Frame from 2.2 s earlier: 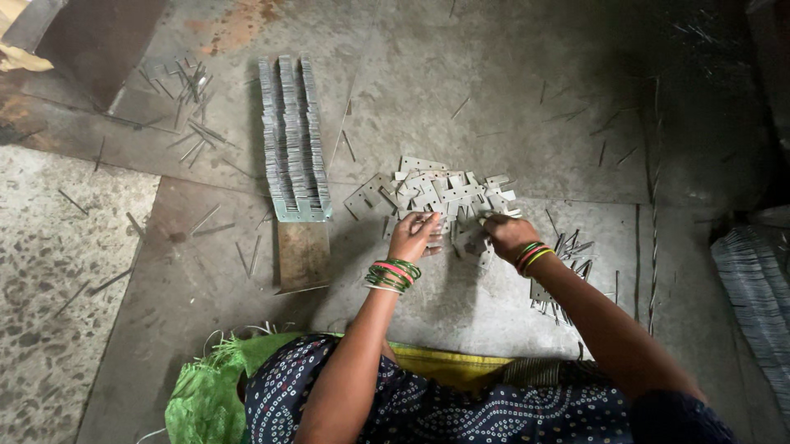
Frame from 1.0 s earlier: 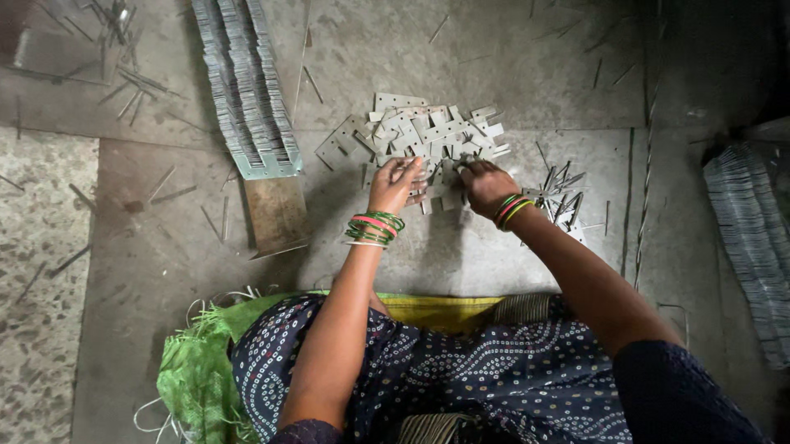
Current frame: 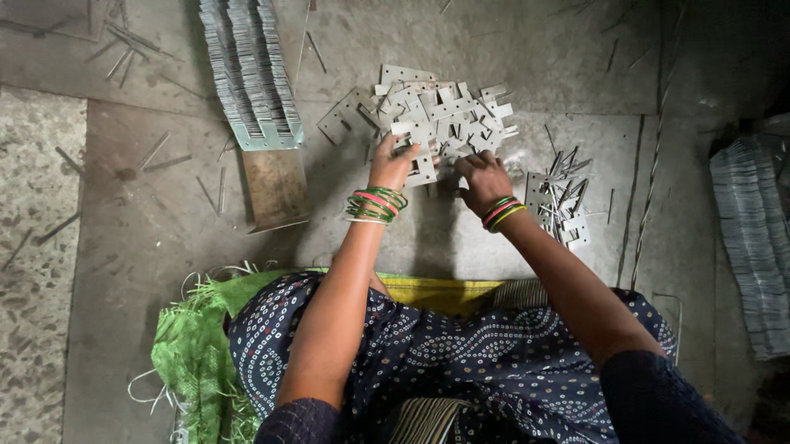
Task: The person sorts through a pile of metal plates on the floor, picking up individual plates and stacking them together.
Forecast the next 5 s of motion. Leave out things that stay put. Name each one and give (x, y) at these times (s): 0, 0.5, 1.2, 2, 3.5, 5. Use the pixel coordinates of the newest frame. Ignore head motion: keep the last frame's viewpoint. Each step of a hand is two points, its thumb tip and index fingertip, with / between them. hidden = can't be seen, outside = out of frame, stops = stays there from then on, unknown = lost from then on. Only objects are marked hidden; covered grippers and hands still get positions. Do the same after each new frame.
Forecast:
stack of notched metal plates: (415, 153) (416, 174) (420, 174) (417, 169) (418, 175) (388, 156)
left hand: (417, 146)/(412, 135) (414, 139)/(411, 139) (427, 150)/(416, 141) (416, 142)/(419, 137) (418, 141)/(424, 149) (361, 118)/(386, 125)
right hand: (455, 190)/(454, 167) (468, 158)/(465, 139) (492, 145)/(505, 123) (481, 161)/(513, 135) (508, 152)/(511, 143) (460, 102)/(455, 83)

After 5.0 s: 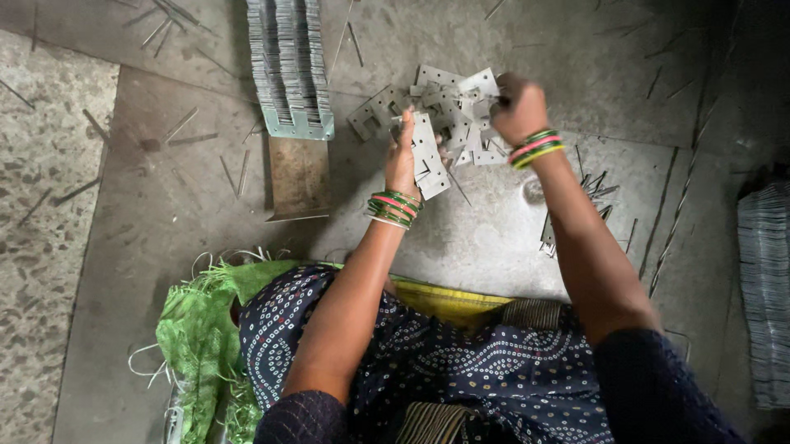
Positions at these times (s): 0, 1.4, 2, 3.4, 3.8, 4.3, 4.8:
notched metal plate with rust stain: hidden hidden (470, 110) (470, 107) (478, 96) (410, 140) (415, 127)
left hand: (406, 114)/(428, 124) (411, 128)/(428, 123) (391, 111)/(422, 118) (411, 116)/(429, 125) (419, 131)/(420, 123) (383, 109)/(418, 114) (425, 130)/(426, 116)
right hand: (503, 110)/(501, 89) (467, 134)/(473, 112) (495, 155)/(497, 131) (482, 117)/(475, 89) (502, 100)/(496, 92) (451, 111)/(446, 82) (451, 155)/(448, 133)

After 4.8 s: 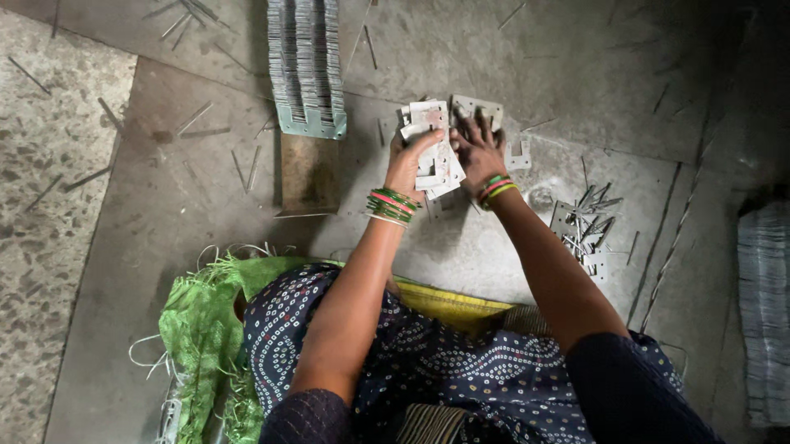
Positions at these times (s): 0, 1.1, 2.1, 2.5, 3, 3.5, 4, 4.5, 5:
notched metal plate: hidden hidden hidden hidden (467, 122) (467, 120) (437, 141) hidden hidden
left hand: (439, 135)/(439, 121) (425, 121)/(427, 116) (422, 123)/(431, 120) (413, 112)/(430, 118) (418, 116)/(441, 120) (418, 120)/(428, 117) (442, 133)/(443, 128) (435, 127)/(447, 130) (439, 136)/(443, 130)
right hand: (455, 161)/(453, 140) (504, 122)/(502, 108) (444, 142)/(440, 118) (477, 114)/(475, 98) (483, 150)/(470, 129) (511, 130)/(508, 118) (497, 187)/(498, 176) (500, 150)/(491, 131) (454, 213)/(475, 203)

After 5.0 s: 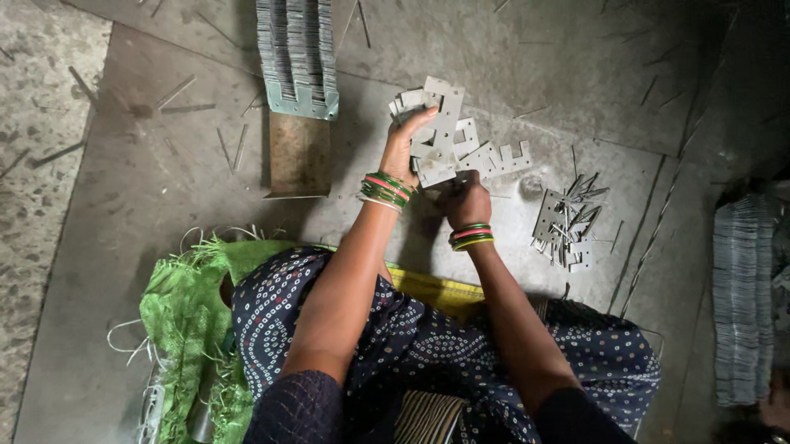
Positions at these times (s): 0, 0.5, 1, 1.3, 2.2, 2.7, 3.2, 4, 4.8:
stack of notched metal plates: (432, 136) (437, 133) (437, 130) (431, 130) (440, 134) (436, 132) (433, 134) (450, 168) (457, 181)
notched metal plate: (509, 159) (509, 159) (486, 151) (504, 135) (455, 150) (444, 150) (446, 153) hidden hidden
left hand: (429, 112)/(433, 107) (421, 102)/(435, 97) (436, 112)/(440, 107) (430, 111)/(433, 103) (426, 106)/(441, 100) (423, 100)/(436, 103) (419, 99)/(428, 98) (468, 171)/(446, 123) (456, 131)/(444, 146)
right hand: (441, 195)/(462, 185) (503, 123)/(492, 106) (481, 174)/(474, 152) (524, 131)/(523, 122) (527, 133)/(521, 94) (480, 138)/(494, 120) (489, 183)/(500, 176) (474, 179)/(493, 145) (458, 202)/(482, 170)

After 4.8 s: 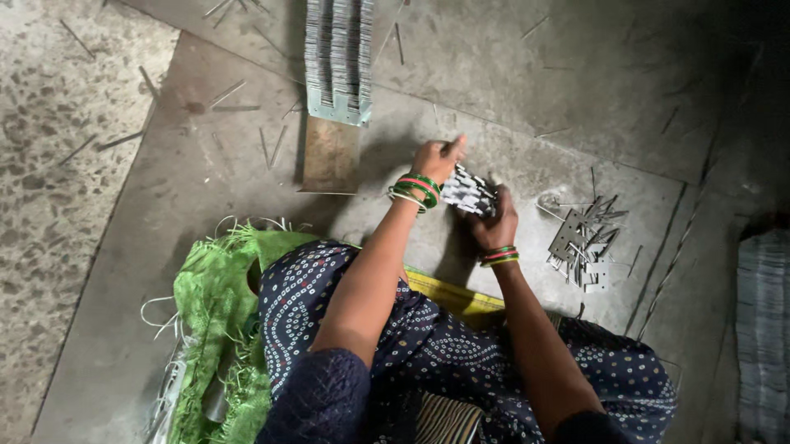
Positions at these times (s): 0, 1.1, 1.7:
left hand: (470, 144)/(458, 159) (443, 130)/(445, 126) (446, 133)/(459, 135)
right hand: (470, 211)/(494, 181) (452, 206)/(493, 159) (441, 206)/(508, 165)

